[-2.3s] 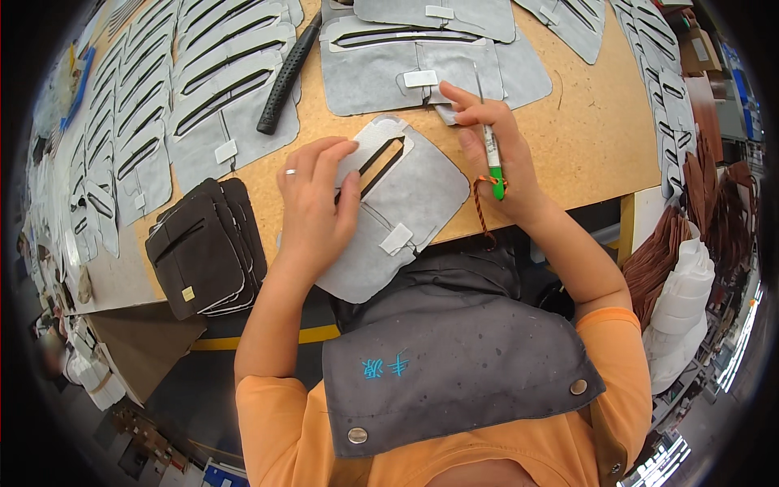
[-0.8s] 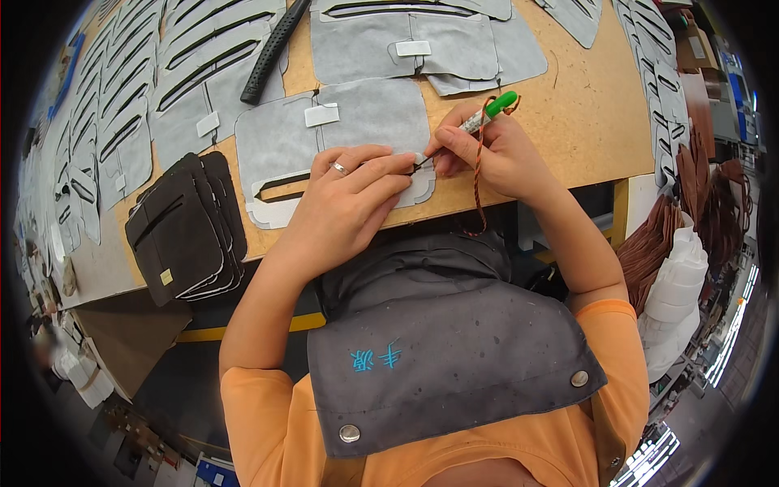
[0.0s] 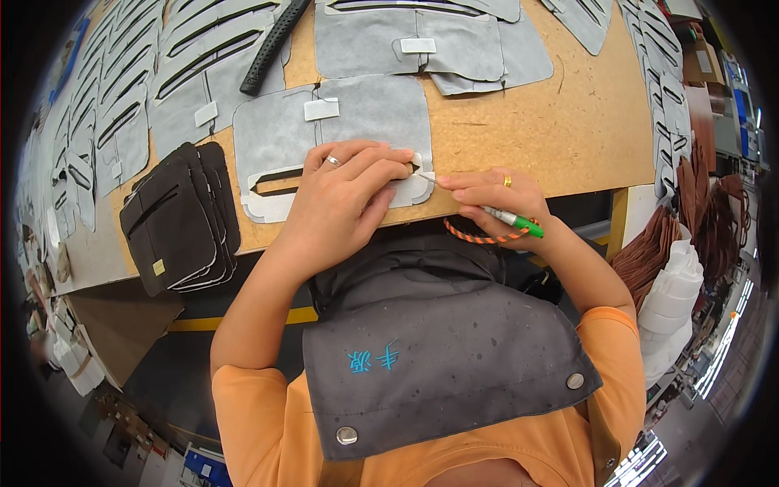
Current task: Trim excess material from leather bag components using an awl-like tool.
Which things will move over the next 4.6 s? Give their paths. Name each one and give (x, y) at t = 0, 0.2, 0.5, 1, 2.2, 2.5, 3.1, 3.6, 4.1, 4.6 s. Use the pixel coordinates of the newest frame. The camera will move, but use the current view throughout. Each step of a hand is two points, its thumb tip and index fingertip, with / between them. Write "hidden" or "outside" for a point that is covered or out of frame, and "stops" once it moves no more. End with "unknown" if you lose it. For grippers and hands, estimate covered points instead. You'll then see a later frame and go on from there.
green-capped awl with orange cord: (493, 211) (493, 208) (495, 200) (487, 200) (443, 230) (523, 134) (497, 118) (485, 209) (499, 166) (485, 146)
slotted black leather panel with gray backing: (333, 146) (333, 146) (333, 146) (333, 148) (344, 159) (358, 174) (361, 153) (340, 173) (340, 167) (336, 163)
left hand: (384, 192)/(401, 175) (382, 192)/(404, 175) (384, 202)/(405, 184) (383, 200)/(409, 175) (365, 190)/(366, 132) (255, 158)/(258, 138) (256, 132)/(258, 126) (247, 191)/(250, 168) (394, 225)/(405, 205) (390, 207)/(404, 195)
right hand: (455, 210)/(458, 204) (457, 204)/(461, 197) (459, 199)/(458, 191) (446, 193)/(438, 178) (428, 233)/(431, 211) (470, 125)/(476, 117) (461, 100)/(462, 99) (448, 204)/(435, 183) (459, 176)/(451, 183) (447, 156)/(442, 168)

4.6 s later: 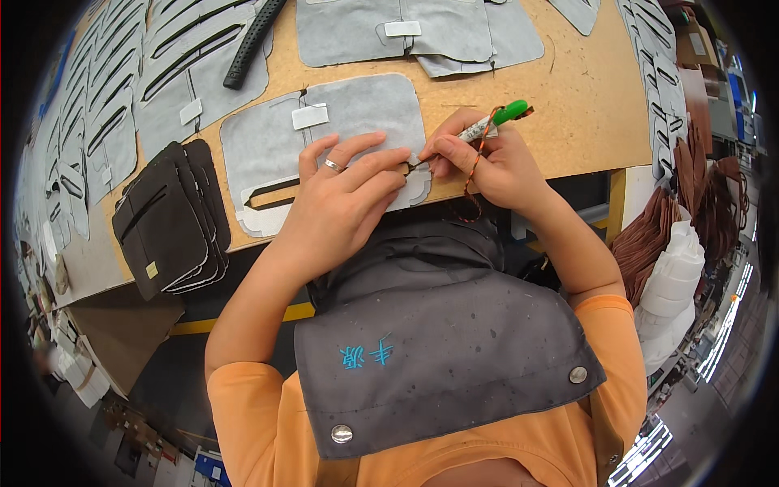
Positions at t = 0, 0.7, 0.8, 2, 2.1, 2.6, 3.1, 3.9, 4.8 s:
green-capped awl with orange cord: (477, 129) (480, 230) (488, 229) (466, 208) (457, 204) (489, 218) (491, 114) (496, 112) (406, 221)
slotted black leather panel with gray backing: (325, 153) (326, 154) (325, 155) (325, 151) (326, 151) (352, 155) (345, 149) (320, 156) (152, 238)
slotted black leather panel with gray backing: (392, 27) (392, 27) (392, 27) (392, 27) (392, 27) (392, 27) (392, 27) (392, 27) (322, 107)
left hand: (382, 195)/(395, 183) (379, 198)/(395, 190) (379, 195)/(395, 186) (380, 195)/(397, 174) (379, 200)/(400, 177) (302, 224)/(297, 172) (234, 121)/(259, 125) (208, 135)/(223, 136) (107, 195)/(99, 172)
right hand: (438, 141)/(434, 154) (437, 216)/(446, 208) (440, 217)/(449, 206) (431, 198)/(425, 178) (426, 203)/(421, 178) (445, 199)/(453, 192) (447, 100)/(448, 99) (454, 93)/(456, 92) (376, 183)/(359, 167)

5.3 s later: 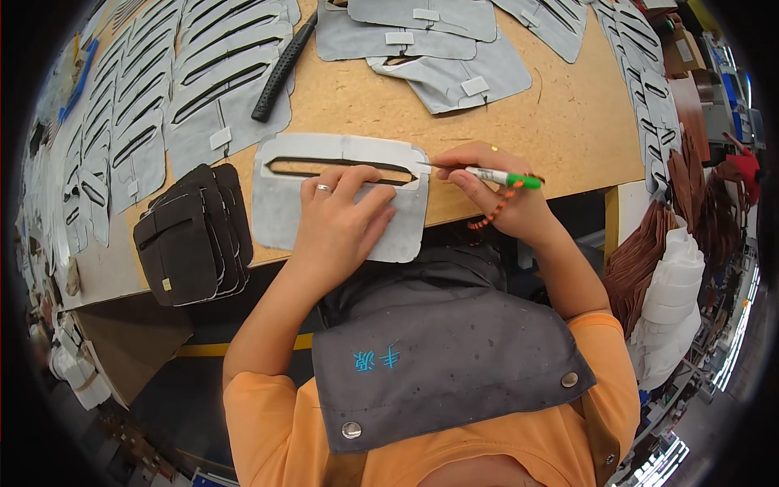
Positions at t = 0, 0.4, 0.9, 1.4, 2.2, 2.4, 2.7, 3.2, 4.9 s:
green-capped awl with orange cord: (489, 175) (465, 140) (470, 193) (479, 221) (478, 224) (478, 224) (481, 224) (475, 211) (541, 151)
slotted black leather panel with gray backing: (341, 196) (339, 208) (338, 208) (339, 207) (339, 209) (340, 208) (339, 210) (340, 210) (347, 147)
left hand: (382, 215)/(386, 196) (388, 218)/(394, 197) (390, 213)/(394, 202) (385, 211)/(399, 191) (381, 216)/(402, 196) (381, 218)/(400, 191) (380, 224)/(404, 198) (384, 224)/(407, 190) (286, 143)/(289, 148)
right hand: (450, 174)/(438, 154) (433, 151)/(428, 162) (430, 199)/(439, 193) (445, 218)/(446, 208) (445, 215)/(445, 210) (446, 215)/(446, 210) (446, 216)/(444, 209) (437, 206)/(434, 196) (509, 136)/(497, 137)

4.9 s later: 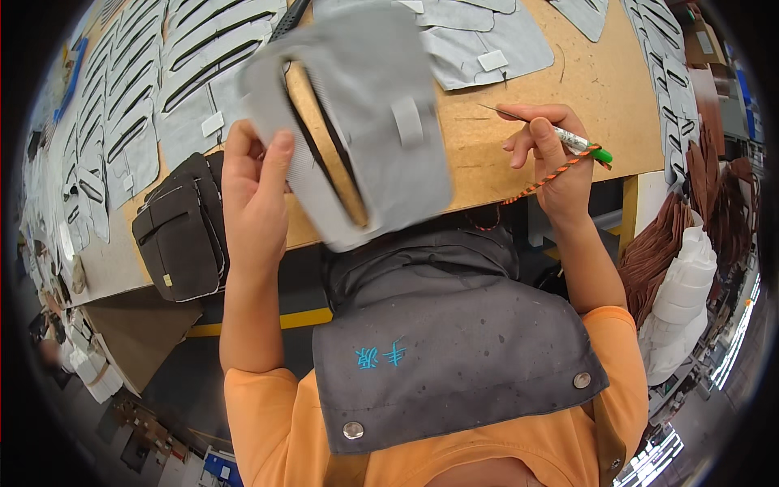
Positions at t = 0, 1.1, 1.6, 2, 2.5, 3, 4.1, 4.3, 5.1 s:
green-capped awl with orange cord: (565, 138) (493, 155) (505, 222) (514, 210) (494, 220) (510, 188) (466, 221) (459, 235) (497, 130)
slotted black leather panel with gray backing: (351, 128) (350, 144) (351, 144) (348, 147) (348, 148) (348, 149) (347, 147) (358, 159) (366, 155)
left hand: (282, 126)/(286, 131) (397, 200)/(407, 195) (395, 198)/(416, 180) (395, 202)/(414, 184) (396, 205)/(422, 182) (396, 203)/(421, 178) (381, 194)/(386, 148) (365, 211)/(366, 157) (256, 128)/(277, 144)
right hand: (531, 119)/(517, 119) (447, 171)/(454, 174) (463, 218)/(468, 210) (467, 204)/(470, 199) (454, 203)/(458, 198) (467, 184)/(466, 173) (442, 216)/(436, 198) (446, 220)/(436, 209) (464, 120)/(468, 103)

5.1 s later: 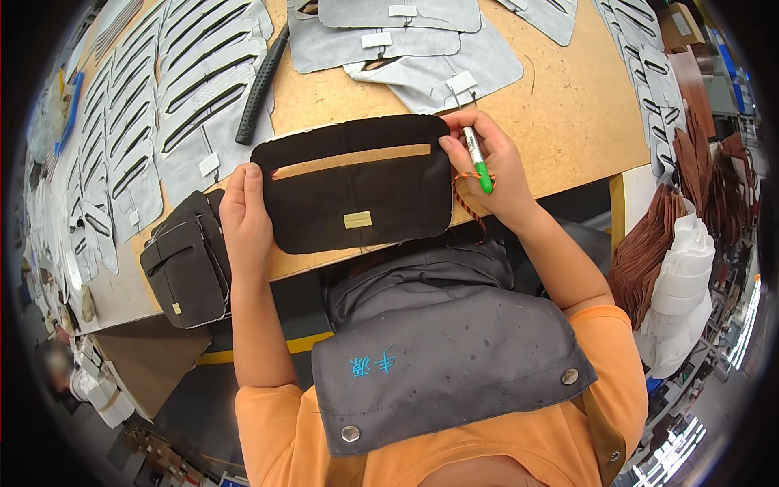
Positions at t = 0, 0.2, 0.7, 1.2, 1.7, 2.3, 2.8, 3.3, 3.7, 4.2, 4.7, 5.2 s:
green-capped awl with orange cord: (473, 149) (478, 147) (483, 228) (476, 238) (489, 219) (461, 245) (460, 252) (488, 157) (488, 151) (492, 151) (451, 77) (437, 148)
slotted black leather panel with gray backing: (353, 184) (353, 182) (344, 187) (346, 190) (347, 190) (343, 187) (350, 190) (363, 202) (372, 194) (373, 189) (188, 263) (186, 275)
slotted black leather panel with gray backing: (372, 40) (372, 40) (372, 40) (372, 40) (372, 40) (372, 40) (372, 40) (372, 40) (372, 40) (372, 40) (371, 37) (315, 86)
left hand: (251, 165)/(272, 178) (247, 165)/(270, 171) (312, 215)/(315, 203) (404, 240)/(417, 213) (405, 246)/(418, 216) (405, 239)/(414, 205) (349, 220)/(341, 180) (267, 186)/(277, 188) (270, 176)/(276, 185) (263, 179)/(267, 185) (133, 273)/(135, 265) (119, 268)/(114, 248)
right hand: (441, 142)/(444, 126) (445, 143)/(445, 128) (450, 215)/(442, 201) (439, 234)/(442, 225) (449, 212)/(452, 211) (429, 239)/(435, 228) (439, 235)/(433, 232) (449, 149)/(453, 141) (452, 141)/(456, 140) (456, 140)/(457, 139) (435, 57)/(436, 41) (401, 125)/(385, 111)

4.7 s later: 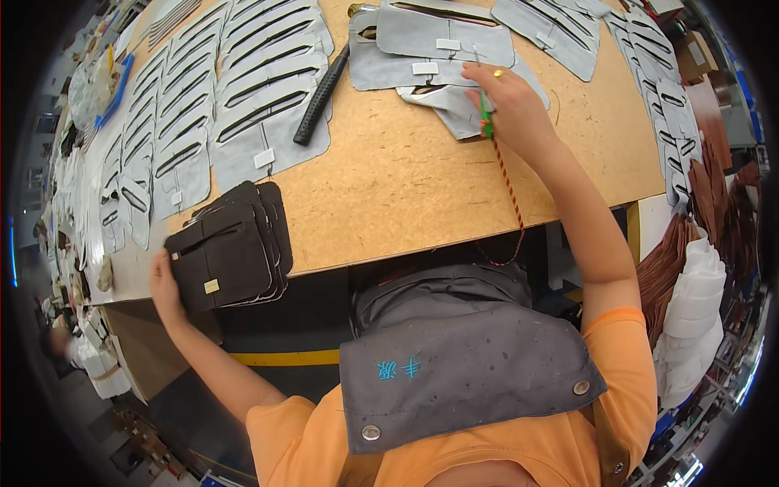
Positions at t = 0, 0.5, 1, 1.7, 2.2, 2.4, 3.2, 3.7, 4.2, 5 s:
green-capped awl with orange cord: (484, 107) (470, 166) (502, 226) (479, 165) (493, 268) (516, 235) (501, 236) (516, 219) (503, 213) (515, 185)
slotted black leather panel with gray backing: (419, 66) (374, 100) (371, 218) (372, 227) stops
left hand: (162, 253)/(164, 247) (157, 236)/(155, 217) (409, 227)/(417, 205) (415, 238)/(429, 221) (415, 233)/(427, 221) (416, 232)/(428, 215) (405, 245)/(431, 217) (412, 240)/(434, 213) (411, 242)/(436, 214) (405, 222)/(415, 192)
right hand: (471, 88)/(472, 74) (440, 143)/(428, 130) (470, 219)/(448, 197) (450, 177)/(450, 192) (468, 248)/(467, 245) (477, 231)/(471, 220) (467, 229)/(467, 224) (474, 221)/(470, 211) (465, 213)/(461, 205) (479, 188)/(469, 191)

